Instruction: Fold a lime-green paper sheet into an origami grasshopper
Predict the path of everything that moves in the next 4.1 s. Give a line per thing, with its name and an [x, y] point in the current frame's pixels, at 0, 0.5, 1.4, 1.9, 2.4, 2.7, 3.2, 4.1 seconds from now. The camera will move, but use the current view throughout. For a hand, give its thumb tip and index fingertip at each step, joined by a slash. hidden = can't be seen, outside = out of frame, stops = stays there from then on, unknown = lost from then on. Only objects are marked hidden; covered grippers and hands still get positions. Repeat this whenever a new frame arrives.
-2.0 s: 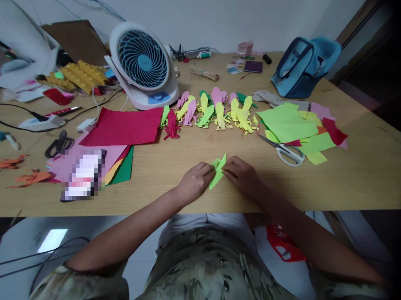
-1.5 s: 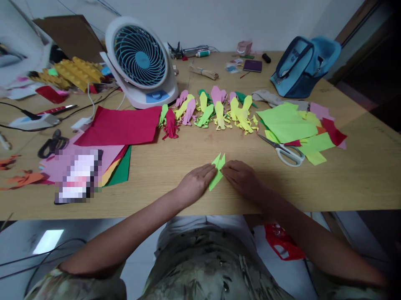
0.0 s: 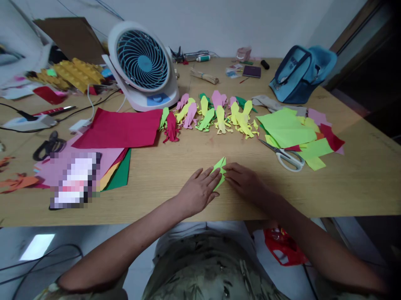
folded lime-green origami paper: [219, 172] [220, 173] [221, 180] stops
left hand: [219, 194]/[222, 177] [219, 195]/[223, 176] [235, 206]/[224, 179] [234, 208]/[224, 180] [234, 207]/[224, 180] [223, 199]/[225, 178] [222, 173]/[228, 165] [225, 154]/[224, 136]
right hand: [227, 178]/[222, 177] [228, 174]/[222, 172] [234, 180]/[227, 163] [231, 193]/[223, 177] [229, 195]/[225, 176] [229, 194]/[223, 179] [219, 199]/[217, 183] [220, 204]/[218, 183]

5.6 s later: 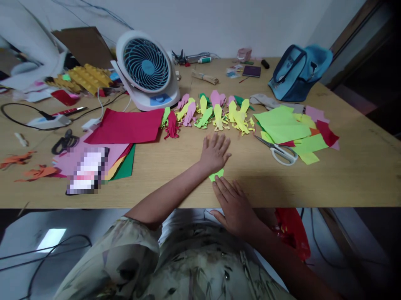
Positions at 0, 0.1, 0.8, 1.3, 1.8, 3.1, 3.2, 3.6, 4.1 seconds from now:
folded lime-green origami paper: [217, 175] [216, 174] [218, 175] [214, 172] [216, 144] [213, 192] [214, 193] [211, 192] [210, 192]
left hand: [229, 153]/[227, 138] [229, 153]/[228, 138] [231, 155]/[239, 145] [206, 137]/[211, 131] [216, 140]/[212, 146] [210, 205]/[212, 200] [210, 205]/[212, 201] [208, 209]/[213, 202] [209, 209]/[210, 207]
right hand: [211, 209]/[212, 184] [211, 209]/[211, 184] [242, 162]/[239, 163] [213, 171]/[218, 168] [211, 146]/[215, 148] [218, 201]/[218, 204] [220, 203]/[220, 206] stops

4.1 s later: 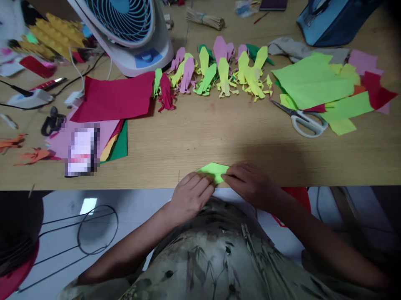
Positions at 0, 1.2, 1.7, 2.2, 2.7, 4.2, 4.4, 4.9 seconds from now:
left hand: [213, 190]/[214, 187] [214, 185]/[215, 182] [215, 181]/[212, 182] [216, 181]/[213, 182] [216, 178]/[213, 180] [212, 176]/[208, 176] stops
right hand: [228, 183]/[225, 183] [225, 179]/[228, 184] [226, 179]/[227, 183] [226, 178]/[228, 181] [229, 175]/[230, 178] [233, 173]/[232, 175] stops

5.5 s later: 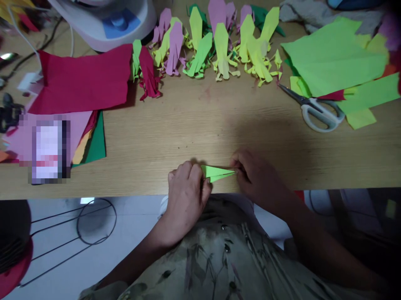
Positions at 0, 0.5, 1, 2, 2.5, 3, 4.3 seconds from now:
folded lime-green origami paper: [212, 173] [210, 171] [209, 174] [205, 175] [203, 175] [205, 172] [207, 173]
left hand: [206, 179]/[205, 177] [208, 178]/[205, 175] [203, 178]/[205, 177] [189, 194]/[202, 189] [191, 204]/[201, 189] [214, 215]/[209, 179] [214, 210]/[212, 179]
right hand: [240, 170]/[233, 169] [224, 199]/[210, 186] [222, 199]/[213, 178] [215, 202]/[206, 181] [214, 203]/[207, 182] [214, 203]/[209, 180] [223, 200]/[221, 172]

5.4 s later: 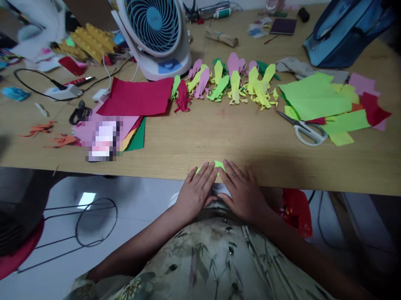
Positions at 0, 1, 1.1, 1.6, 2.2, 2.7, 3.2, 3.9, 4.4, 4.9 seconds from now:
folded lime-green origami paper: [217, 166] [215, 168] [215, 167] [226, 170] [227, 157] [230, 165] [235, 165] [234, 164] [229, 165] [229, 164]
left hand: [218, 195]/[218, 170] [213, 180]/[212, 162] [216, 174]/[213, 160] [220, 171]/[229, 156] [231, 159]/[224, 163] [232, 159]/[235, 161] [226, 176]/[232, 169] [230, 174]/[228, 173] [223, 171]/[224, 171] [226, 170]/[223, 171]
right hand: [220, 191]/[218, 169] [219, 191]/[219, 170] [221, 190]/[221, 168] [234, 175]/[233, 176] [239, 167]/[237, 167] [235, 172]/[231, 170] [239, 177]/[233, 172] [237, 174]/[235, 175] [236, 171]/[234, 173] [236, 169]/[235, 172]

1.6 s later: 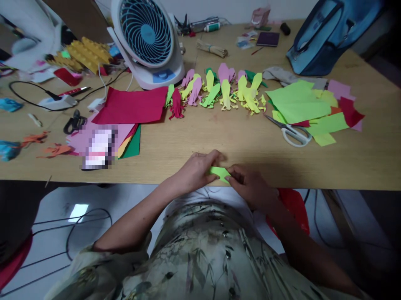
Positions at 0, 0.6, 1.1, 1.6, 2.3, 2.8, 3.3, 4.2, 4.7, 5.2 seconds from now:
folded lime-green origami paper: [220, 173] [219, 161] [224, 169] [229, 168] [228, 167] [223, 169] [223, 168] [221, 169] stops
left hand: [214, 175]/[222, 160] [223, 163]/[218, 167] [225, 163]/[229, 165] [220, 180]/[226, 173] [224, 178]/[222, 177] [217, 175]/[218, 175] [220, 174]/[218, 175] [214, 173]/[210, 175] [212, 172]/[208, 174] [211, 171]/[208, 172]
right hand: [228, 178]/[227, 179] [232, 171]/[230, 171] [228, 176]/[225, 174] [233, 180]/[227, 176] [231, 177]/[229, 178] [230, 174]/[228, 176] [230, 173]/[229, 175] [229, 172]/[228, 174] stops

